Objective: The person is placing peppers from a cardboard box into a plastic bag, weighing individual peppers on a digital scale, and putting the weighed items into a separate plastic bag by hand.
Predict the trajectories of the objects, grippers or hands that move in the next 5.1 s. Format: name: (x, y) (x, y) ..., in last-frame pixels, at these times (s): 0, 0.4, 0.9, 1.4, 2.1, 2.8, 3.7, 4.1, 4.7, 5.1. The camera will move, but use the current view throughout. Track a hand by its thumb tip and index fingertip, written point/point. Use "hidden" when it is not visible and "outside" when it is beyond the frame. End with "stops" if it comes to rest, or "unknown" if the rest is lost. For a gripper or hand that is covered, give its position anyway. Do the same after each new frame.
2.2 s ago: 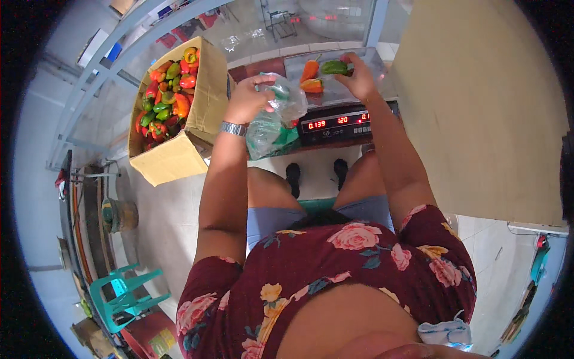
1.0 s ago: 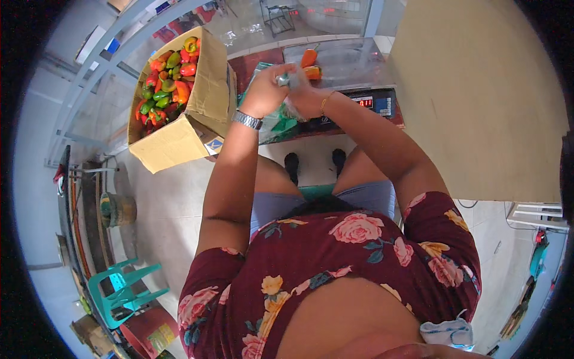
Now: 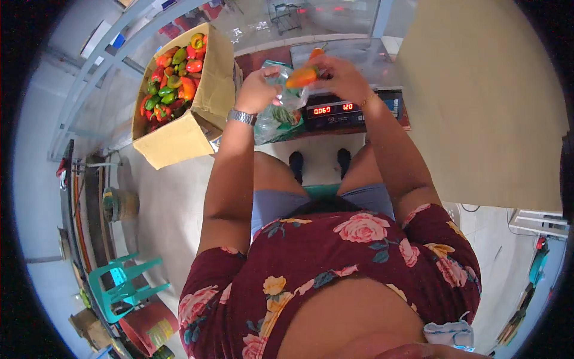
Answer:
clear plastic bag: (286, 101) (301, 110) (297, 108) (275, 105) (282, 102) (290, 118) (291, 111) (295, 119) (283, 122) (281, 126)
green pepper: (283, 116) (295, 123) (295, 121) (276, 109) (282, 120) (288, 130) (289, 127) (286, 144) (282, 143) (286, 148)
yellow-orange pepper: (301, 78) (300, 86) (297, 96) (295, 107) hidden hidden (313, 133) (310, 158) (305, 158) (309, 156)
red-orange pepper: (316, 56) (316, 56) (316, 56) (314, 60) (298, 93) (281, 121) (273, 121) (275, 122) (260, 123) (265, 133)
left hand: (280, 87)/(279, 70) (304, 89)/(310, 70) (296, 89)/(299, 65) (256, 111)/(263, 82) (274, 104)/(275, 80) (289, 95)/(296, 77) (279, 88)/(278, 68) (273, 131)/(290, 123) (251, 131)/(283, 109) (245, 135)/(281, 110)
right hand: (313, 82)/(313, 63) (301, 102)/(297, 97) (291, 102)/(287, 98) (324, 56)/(317, 41) (311, 98)/(306, 81) (298, 109)/(301, 103) (303, 103)/(299, 88) (315, 108)/(316, 93) (308, 117)/(310, 102) (304, 121)/(297, 105)

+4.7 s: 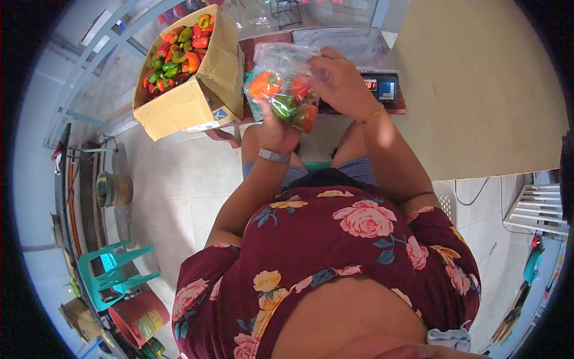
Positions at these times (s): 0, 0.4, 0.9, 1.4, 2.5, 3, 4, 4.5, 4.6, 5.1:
clear plastic bag: (285, 87) (283, 91) (292, 86) (308, 86) (316, 97) (317, 100) (331, 99) (310, 98) (310, 98) (304, 98)
green pepper: (283, 107) (287, 112) (306, 114) (309, 111) (326, 114) (328, 107) (339, 114) (325, 124) (325, 126) (312, 117)
yellow-orange pepper: (306, 118) (310, 117) (327, 102) (328, 105) hidden hidden hidden hidden hidden hidden
red-orange pepper: (264, 86) (268, 96) (282, 108) (290, 108) (306, 133) (310, 132) (321, 139) (306, 138) (304, 139) (290, 135)
left hand: (254, 96)/(285, 78) (247, 102)/(283, 80) (264, 100)/(286, 89) (267, 96)/(257, 70) (284, 89)/(307, 92) (295, 101)/(312, 100) (281, 89)/(290, 82) (325, 97)/(326, 105) (324, 98)/(325, 107) (308, 80)/(319, 91)
right hand: (310, 80)/(312, 67) (306, 83)/(300, 69) (315, 56)/(302, 43) (332, 56)/(315, 48) (315, 76)/(303, 64) (318, 80)/(307, 67) (333, 56)/(323, 47) (278, 25)/(281, 20) (281, 17)/(284, 13) outside

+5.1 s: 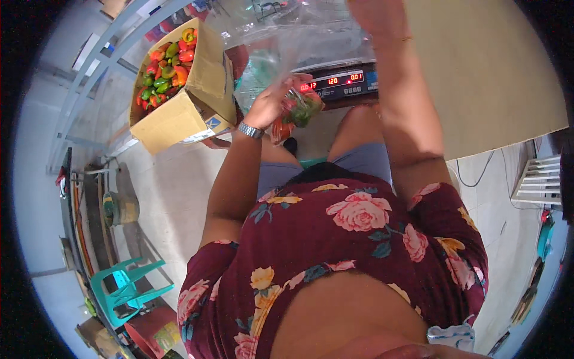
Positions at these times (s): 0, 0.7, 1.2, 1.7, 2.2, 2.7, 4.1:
clear plastic bag: (292, 95) (281, 83) (278, 82) (295, 104) (298, 87) (304, 84) (308, 106)
green pepper: (302, 112) (302, 96) (295, 108) (308, 126) (306, 107) (318, 100) (301, 124)
red-orange pepper: (281, 131) (286, 118) (273, 117) (282, 129) (277, 116) (292, 114) (282, 144)
left hand: (295, 77)/(306, 86) (268, 64)/(281, 66) (274, 60)/(286, 63) (268, 15)/(266, 12) (283, 100)/(288, 49) (303, 72)/(311, 68) (294, 111)/(302, 100)
right hand: outside (324, 86)/(313, 74) (304, 97)/(300, 59) (282, 104)/(282, 107) (281, 85)/(278, 78) (281, 49)/(275, 56) (309, 98)/(305, 92)

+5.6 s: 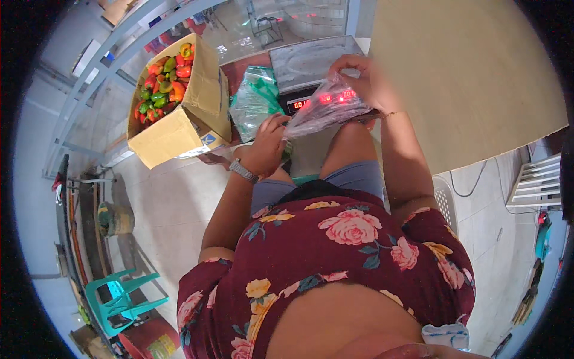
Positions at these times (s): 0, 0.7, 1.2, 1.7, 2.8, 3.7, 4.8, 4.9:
clear plastic bag: (303, 119) (282, 129) (276, 128) (314, 112) (277, 115) (306, 90) (318, 109) (316, 106)
green pepper: (287, 153) (288, 136) (287, 122) (327, 117) (288, 108) hidden (320, 120) (321, 116)
red-orange pepper: hidden (271, 156) (265, 147) (290, 137) (268, 132) hidden hidden hidden
left hand: (281, 138)/(290, 126) (284, 122)/(287, 112) (272, 108)/(276, 102) (307, 77)/(311, 69) (267, 93)/(273, 84) (275, 72)/(280, 66) (259, 79)/(281, 78) (258, 80)/(279, 79)
right hand: (340, 79)/(330, 68) (307, 114)/(299, 103) (324, 86)/(322, 78) (297, 80)/(295, 74) (310, 89)/(310, 87) (288, 92)/(275, 94) (308, 94)/(285, 92) (314, 96)/(287, 94)

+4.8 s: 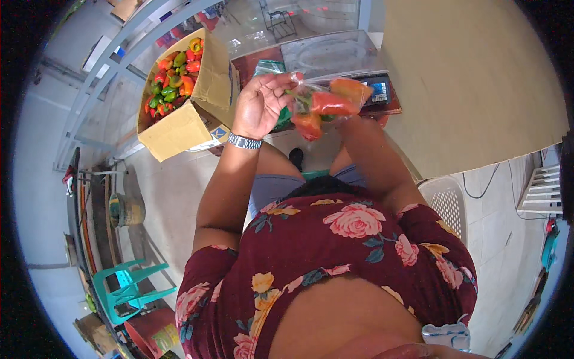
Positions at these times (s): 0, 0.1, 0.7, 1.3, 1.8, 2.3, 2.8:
clear plastic bag: (326, 105) (324, 102) (295, 86) (305, 109) (333, 71) (290, 111) (302, 111)
green pepper: (328, 116) (329, 112) hidden hidden (333, 83) (315, 95) (297, 107)
left hand: (265, 75)/(287, 74) (264, 76)/(285, 75) (278, 78)/(282, 77) (292, 94)/(294, 88) (296, 66)/(300, 63) (287, 92)/(287, 89) (293, 91)/(295, 88)
right hand: (316, 89)/(293, 87) (322, 92)/(295, 89) (295, 97)/(290, 107) (310, 81)/(311, 75) (318, 82)/(305, 81) (291, 95)/(293, 90) (301, 82)/(304, 86)

